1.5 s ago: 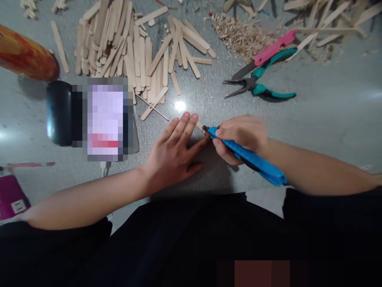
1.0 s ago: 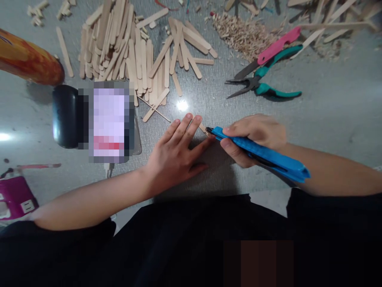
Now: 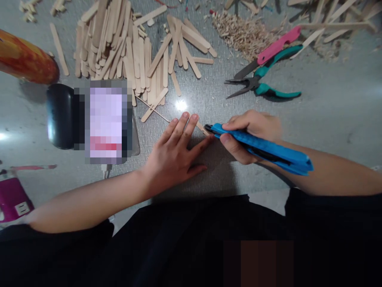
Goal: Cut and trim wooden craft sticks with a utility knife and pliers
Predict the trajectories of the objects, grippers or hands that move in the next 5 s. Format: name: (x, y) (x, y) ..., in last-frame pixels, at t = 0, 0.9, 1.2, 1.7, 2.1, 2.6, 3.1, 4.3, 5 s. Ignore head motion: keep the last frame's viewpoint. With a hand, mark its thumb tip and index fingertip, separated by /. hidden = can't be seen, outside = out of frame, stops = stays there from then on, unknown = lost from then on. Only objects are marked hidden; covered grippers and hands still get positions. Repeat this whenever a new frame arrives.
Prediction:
blue utility knife: (259, 147) (253, 154) (250, 152) (252, 150) (259, 148) (254, 146) (253, 148) hidden hidden
right hand: (220, 134)/(220, 133) (211, 141)/(220, 144) (205, 140)/(220, 144) (217, 137)/(216, 140) (219, 134)/(219, 135) (218, 134)/(217, 132) (215, 137)/(219, 138) unknown

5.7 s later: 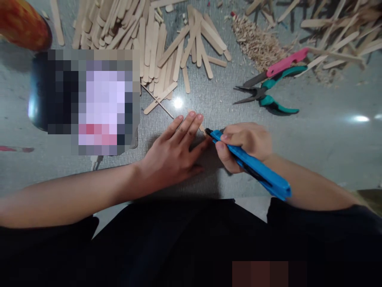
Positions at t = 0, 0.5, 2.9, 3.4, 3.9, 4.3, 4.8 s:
blue utility knife: (249, 163) (267, 155) (269, 151) (268, 149) (261, 151) (259, 154) (259, 155)
left hand: (200, 166)/(211, 135) (201, 167)/(212, 137) (200, 165)/(217, 138) (200, 164)/(214, 135) (199, 158)/(204, 131) stops
right hand: (217, 142)/(225, 149) (225, 140)/(235, 143) (227, 139)/(232, 135) (229, 134)/(234, 134) (225, 139)/(221, 132) stops

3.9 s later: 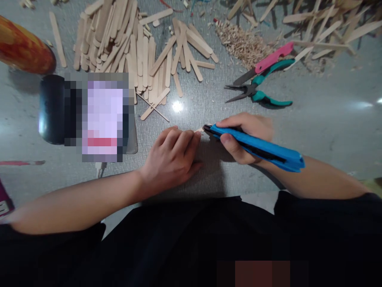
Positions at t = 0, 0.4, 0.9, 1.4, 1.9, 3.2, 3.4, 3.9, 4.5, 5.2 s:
blue utility knife: (254, 146) (253, 149) (253, 150) (251, 151) (250, 153) (256, 153) (253, 151) (251, 153) (242, 161) (249, 157)
left hand: (198, 158)/(200, 132) (199, 158)/(199, 132) (199, 159)/(200, 134) (200, 158)/(200, 135) (199, 158)/(200, 135) (199, 158)/(199, 136) (199, 158)/(200, 135) (197, 158)/(200, 136) (201, 158)/(197, 139) (199, 156)/(197, 140)
right hand: (220, 138)/(215, 131) (219, 140)/(211, 133) (220, 139)/(212, 132) (220, 140)/(213, 134) (218, 140)/(213, 135) (219, 139)/(217, 133) (218, 139)/(215, 134) (218, 140)/(215, 137) (214, 143)/(212, 144) (217, 142)/(213, 136)

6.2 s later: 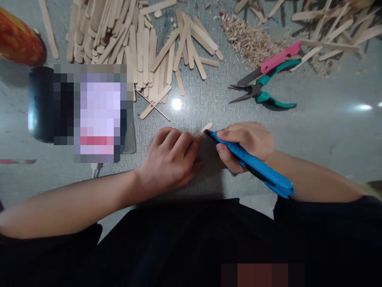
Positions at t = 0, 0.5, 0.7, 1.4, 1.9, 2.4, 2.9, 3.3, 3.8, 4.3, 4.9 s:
blue utility knife: (249, 162) (251, 160) (251, 160) (251, 160) (249, 164) (256, 148) (233, 118) (227, 123) (270, 125) (233, 156) (225, 154)
wooden craft stick: (202, 132) (202, 131) (203, 131) (202, 131) (202, 131) (203, 133) (204, 143) (204, 151) stops
left hand: (201, 158)/(198, 140) (200, 158)/(199, 141) (199, 158)/(200, 141) (199, 157)/(199, 141) (199, 158)/(199, 142) (200, 159)/(203, 141) (199, 153)/(196, 148) (198, 155)/(194, 157) (199, 157)/(209, 136) (200, 159)/(211, 137) (200, 159)/(212, 139)
right hand: (219, 145)/(216, 142) (218, 143)/(215, 139) (219, 144)/(215, 139) (218, 143)/(214, 141) (219, 148)/(216, 146) (218, 136)/(220, 131) (239, 136)/(234, 107) (219, 132)/(228, 126) (253, 143)/(265, 121) (220, 162)/(224, 158) (217, 159)/(222, 155)

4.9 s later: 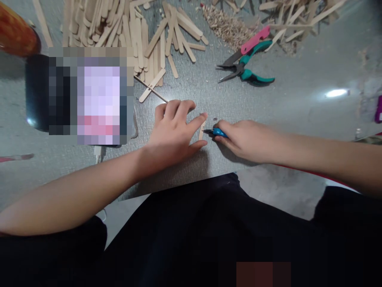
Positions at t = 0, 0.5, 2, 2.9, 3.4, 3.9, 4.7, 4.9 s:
blue utility knife: (221, 133) (218, 132) (219, 134) (215, 134) (225, 132) (236, 102) (208, 87) (208, 87)
wooden craft stick: (202, 131) (202, 132) (202, 132) (203, 132) (204, 128) (185, 97) (189, 101) (190, 100)
left hand: (198, 140)/(207, 118) (199, 142)/(207, 119) (199, 143)/(205, 117) (200, 145)/(207, 117) (199, 137)/(202, 119) (195, 111)/(184, 130) (199, 109)/(192, 116) (199, 108)/(192, 115)
right hand: (214, 137)/(218, 136) (222, 141)/(218, 133) (215, 138)/(218, 135) (228, 142)/(217, 128) (219, 138)/(221, 135) (214, 110)/(217, 104) (236, 82)/(239, 51) (235, 83)/(241, 50)

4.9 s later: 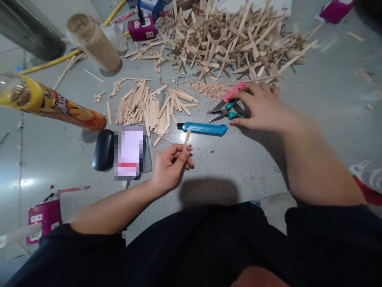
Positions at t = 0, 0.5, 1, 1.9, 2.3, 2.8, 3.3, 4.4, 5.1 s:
wooden craft stick: (186, 143) (185, 141) (175, 139) (177, 140) (178, 140) (177, 143) (171, 142) (176, 140) (179, 141)
teal-handled needle-nose pliers: (230, 111) (243, 96) (206, 144) (204, 146) (205, 146) (205, 149) (206, 154) (216, 133) (209, 146)
left hand: (192, 149)/(191, 152) (189, 148)/(191, 151) (174, 147)/(181, 151) (176, 148)/(183, 149) (177, 149)/(184, 149) (183, 146)/(178, 150) (176, 144)/(171, 151) (180, 143)/(177, 149) (183, 145)/(180, 150)
right hand: (229, 120)/(228, 98) (239, 104)/(230, 97) (203, 153)/(199, 142) (202, 156)/(198, 145) (202, 156)/(199, 148) (200, 156)/(198, 154) (207, 150)/(206, 166) (215, 141)/(211, 129) (208, 154)/(204, 145)

